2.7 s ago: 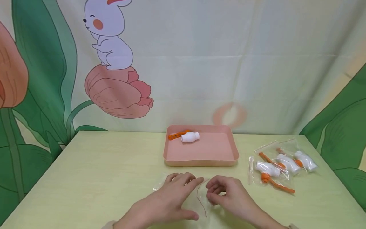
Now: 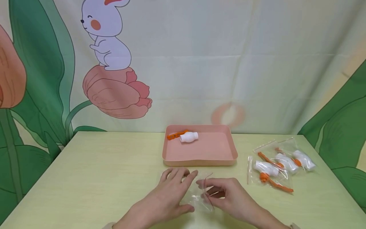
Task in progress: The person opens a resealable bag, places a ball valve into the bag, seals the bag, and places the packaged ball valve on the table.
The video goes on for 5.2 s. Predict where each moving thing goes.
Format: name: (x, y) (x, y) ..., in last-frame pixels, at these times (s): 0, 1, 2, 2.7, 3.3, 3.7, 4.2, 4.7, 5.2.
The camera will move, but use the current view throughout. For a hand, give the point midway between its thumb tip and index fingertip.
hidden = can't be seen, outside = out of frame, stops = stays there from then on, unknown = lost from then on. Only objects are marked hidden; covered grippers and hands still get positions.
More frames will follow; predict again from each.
clear resealable bag with red zip line: (187, 191) (189, 191) (189, 191) (190, 192) (187, 189) (188, 192) (189, 197) (191, 201) (192, 203)
left hand: (191, 181) (189, 183) (185, 183) (188, 183) (184, 180) (185, 182) (186, 186) (188, 189) (188, 191)
right hand: (193, 184) (194, 184) (193, 183) (193, 186) (205, 171) (205, 157) (198, 149) (192, 143) unknown

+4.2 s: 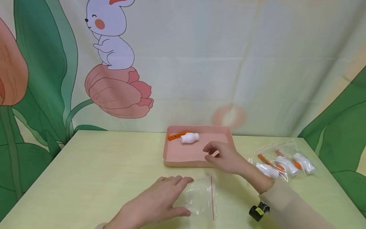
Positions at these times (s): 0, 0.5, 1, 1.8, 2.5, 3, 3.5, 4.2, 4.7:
clear resealable bag with red zip line: (190, 198) (192, 201) (192, 204) (190, 205) (190, 205) (189, 206) (189, 206) (187, 204) (182, 194)
white ball valve with orange handle: (188, 137) (188, 137) (188, 137) (187, 139) (189, 139) (190, 139) (189, 136) (194, 135) (203, 134)
left hand: (186, 187) (188, 189) (189, 192) (186, 192) (187, 193) (187, 194) (186, 194) (184, 190) (180, 182)
right hand: (199, 150) (193, 144) unknown

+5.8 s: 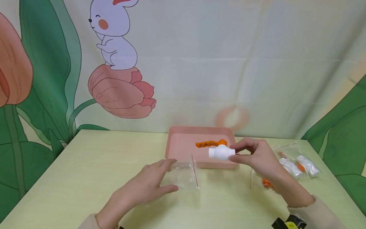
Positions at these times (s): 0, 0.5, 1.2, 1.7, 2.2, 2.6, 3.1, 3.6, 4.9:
clear resealable bag with red zip line: (172, 179) (170, 175) (176, 180) (180, 182) (185, 184) (187, 186) (190, 187) (189, 185) (191, 181)
white ball valve with orange handle: (221, 151) (220, 162) (212, 169) (207, 174) (201, 178) (197, 180) (194, 182) (191, 179) (193, 181)
left hand: (174, 167) (172, 163) (179, 169) (182, 170) (186, 172) (190, 173) (193, 173) (189, 170) (186, 158)
right hand: (220, 149) (221, 158) (214, 165) (209, 170) (203, 173) (200, 175) (196, 176) (200, 166) (200, 161)

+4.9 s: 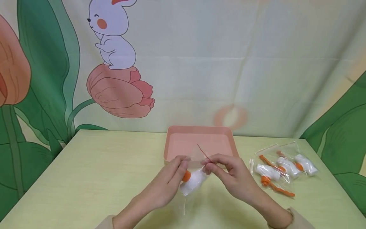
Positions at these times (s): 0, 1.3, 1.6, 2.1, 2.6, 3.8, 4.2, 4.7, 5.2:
clear resealable bag with red zip line: (190, 180) (204, 193) (204, 194) (198, 183) (199, 177) (198, 186) stops
white ball valve with orange handle: (192, 180) (204, 190) (205, 191) (201, 183) (203, 177) (203, 189) stops
left hand: (185, 157) (192, 158) (192, 158) (186, 150) (184, 149) (184, 161) (186, 163) (184, 162) (186, 164)
right hand: (199, 160) (201, 165) (201, 165) (203, 164) (207, 156) (206, 168) (208, 169) (212, 172) (212, 172)

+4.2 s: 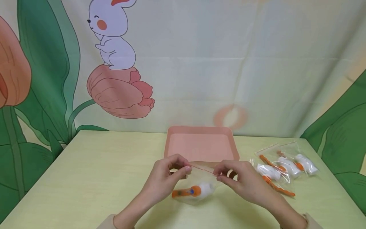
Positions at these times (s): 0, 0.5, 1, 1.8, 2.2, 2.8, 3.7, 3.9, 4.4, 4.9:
clear resealable bag with red zip line: (197, 186) (197, 186) (197, 187) (201, 185) (201, 185) (196, 186) (204, 188) stops
white ball valve with orange handle: (201, 190) (199, 189) (201, 189) (205, 187) (205, 187) (198, 187) (208, 190) stops
left hand: (186, 163) (184, 162) (186, 164) (185, 163) (188, 165) (189, 164) (193, 167) stops

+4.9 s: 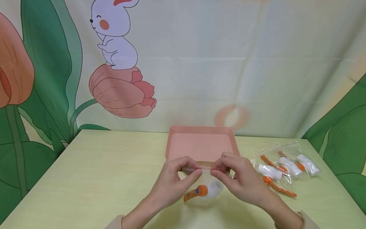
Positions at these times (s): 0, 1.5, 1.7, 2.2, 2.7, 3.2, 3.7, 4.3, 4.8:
clear resealable bag with red zip line: (204, 187) (203, 189) (203, 190) (202, 189) (199, 183) (196, 179) (199, 180) (205, 179) (217, 186)
white ball valve with orange handle: (208, 189) (207, 192) (207, 191) (206, 191) (200, 181) (201, 175) (203, 176) (208, 175) (221, 182)
left hand: (196, 165) (197, 167) (196, 167) (196, 167) (193, 162) (191, 156) (192, 156) (194, 158) (198, 162)
right hand: (204, 167) (202, 169) (204, 170) (212, 172) (214, 159) (202, 169) (193, 170) (197, 169) (208, 173)

